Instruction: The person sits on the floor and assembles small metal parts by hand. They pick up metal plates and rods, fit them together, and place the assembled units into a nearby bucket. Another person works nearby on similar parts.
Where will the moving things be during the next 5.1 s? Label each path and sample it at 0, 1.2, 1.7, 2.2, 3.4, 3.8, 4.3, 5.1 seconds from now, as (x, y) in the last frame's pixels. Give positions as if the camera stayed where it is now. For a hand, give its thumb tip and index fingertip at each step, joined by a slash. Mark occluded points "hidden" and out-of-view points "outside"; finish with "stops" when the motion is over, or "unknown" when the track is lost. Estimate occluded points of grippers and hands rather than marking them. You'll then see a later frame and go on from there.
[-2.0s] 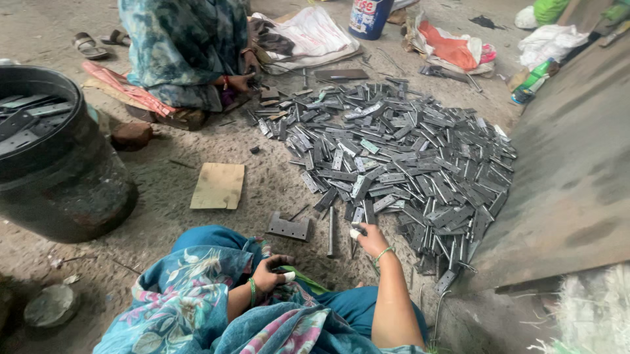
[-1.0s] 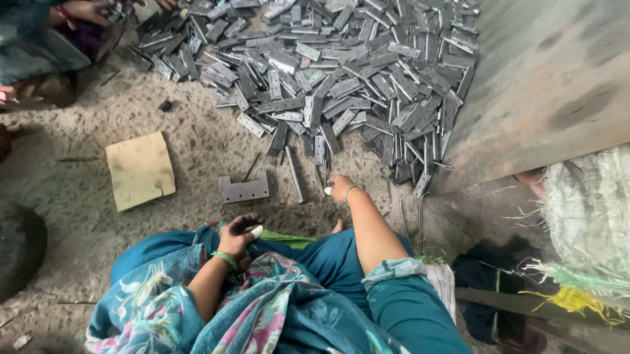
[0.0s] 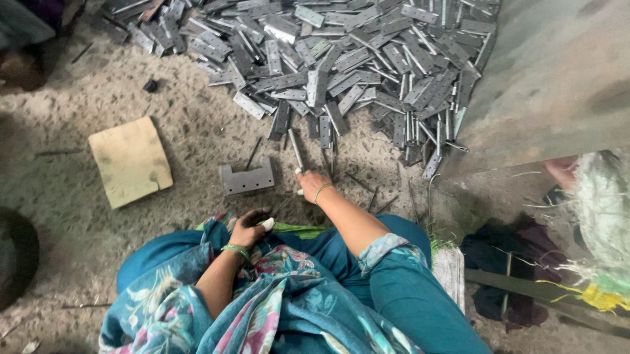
long bent metal wire hook: (430, 200) (430, 200) (435, 165) (372, 47) (463, 60) (466, 80) (482, 72) (453, 66)
left hand: (272, 224)/(270, 210) (276, 223)/(275, 210) (277, 225)/(279, 209) (278, 223)/(256, 179) (278, 208)/(283, 190) (279, 213)/(289, 192) (284, 213)/(289, 193) (287, 213)/(294, 192)
right hand: (308, 184)/(302, 176) (432, 223)/(438, 220) (446, 193)/(448, 180) (360, 129)/(366, 114) (430, 115)/(439, 107) (437, 152)/(454, 141) (464, 145)/(482, 135) (426, 127)/(441, 120)

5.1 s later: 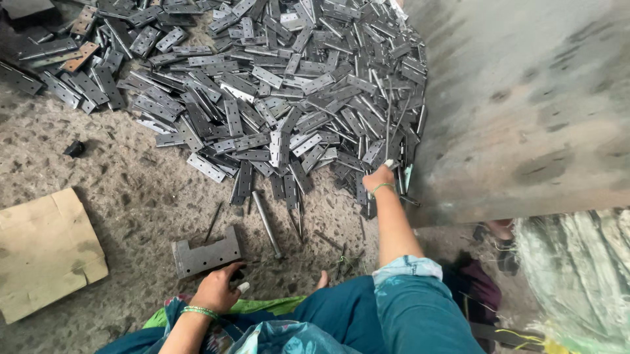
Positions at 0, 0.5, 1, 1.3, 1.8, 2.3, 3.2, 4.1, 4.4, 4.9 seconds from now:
long bent metal wire hook: (389, 123) (346, 168) (370, 183) (425, 138) (392, 138) (318, 192) (353, 110) (346, 213) (303, 134) (295, 176)
left hand: (237, 292)/(243, 264) (231, 287)/(234, 262) (231, 284)/(232, 262) (234, 279)/(235, 257) (240, 279)/(239, 258) (228, 280)/(228, 259) (234, 275)/(229, 255) stops
right hand: (370, 179)/(382, 171) (343, 233)/(358, 211) (372, 241)/(387, 221) (409, 172)/(424, 167) (370, 188)/(377, 184) (318, 251)/(333, 231) (344, 155)/(353, 148) (367, 260)/(378, 233) (329, 181)/(336, 162) (328, 221)/(331, 197)

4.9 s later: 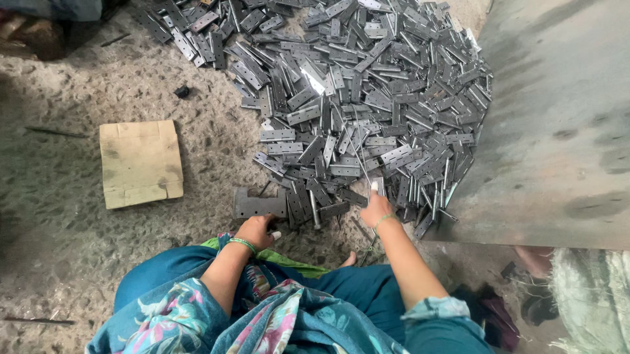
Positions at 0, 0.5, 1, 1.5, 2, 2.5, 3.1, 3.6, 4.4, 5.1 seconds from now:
long bent metal wire hook: (357, 154) (424, 179) (408, 160) (410, 213) (442, 228) (414, 229) stops
steel hinge with holes: (296, 206) (296, 206) (296, 206) (296, 206) (296, 206) (296, 206) (296, 206) (296, 206) (274, 218) (237, 210)
left hand: (278, 235)/(277, 218) (274, 236)/(276, 218) (271, 235)/(273, 217) (274, 235)/(276, 218) (266, 252)/(274, 235) (299, 302)/(301, 284) (258, 243)/(250, 228) (239, 208)/(227, 193) (249, 214)/(238, 201) (240, 214)/(237, 207)
right hand: (367, 211)/(375, 192) (411, 246)/(428, 234) (384, 204)/(393, 201) (408, 268)/(416, 249) (430, 265)/(448, 254) (394, 224)/(404, 218) (327, 212)/(337, 199) (334, 193)/(328, 177) (285, 224)/(286, 216) (289, 232)/(297, 213)

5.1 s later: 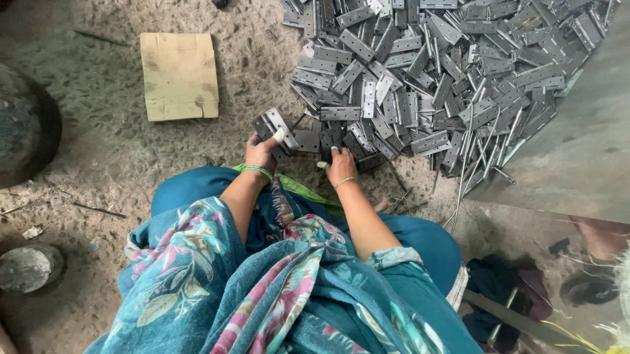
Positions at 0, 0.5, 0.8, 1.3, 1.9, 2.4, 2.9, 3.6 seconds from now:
steel hinge with holes: (277, 131) (275, 141) (276, 140) (275, 140) (274, 136) (272, 139) (264, 135) (264, 133)
steel hinge with holes: (332, 138) (332, 138) (332, 138) (327, 135) (312, 140) (276, 134) (268, 131) (269, 130)
steel hinge with holes: hidden hidden hidden hidden hidden (333, 136) (335, 128) (317, 145)
right hand: (325, 165)/(335, 148) (329, 152)/(336, 147) (322, 152)/(333, 148) (329, 153)/(332, 136) (320, 143)/(321, 130) (318, 163)/(329, 147) (348, 146)/(338, 136) (326, 161)/(326, 155)

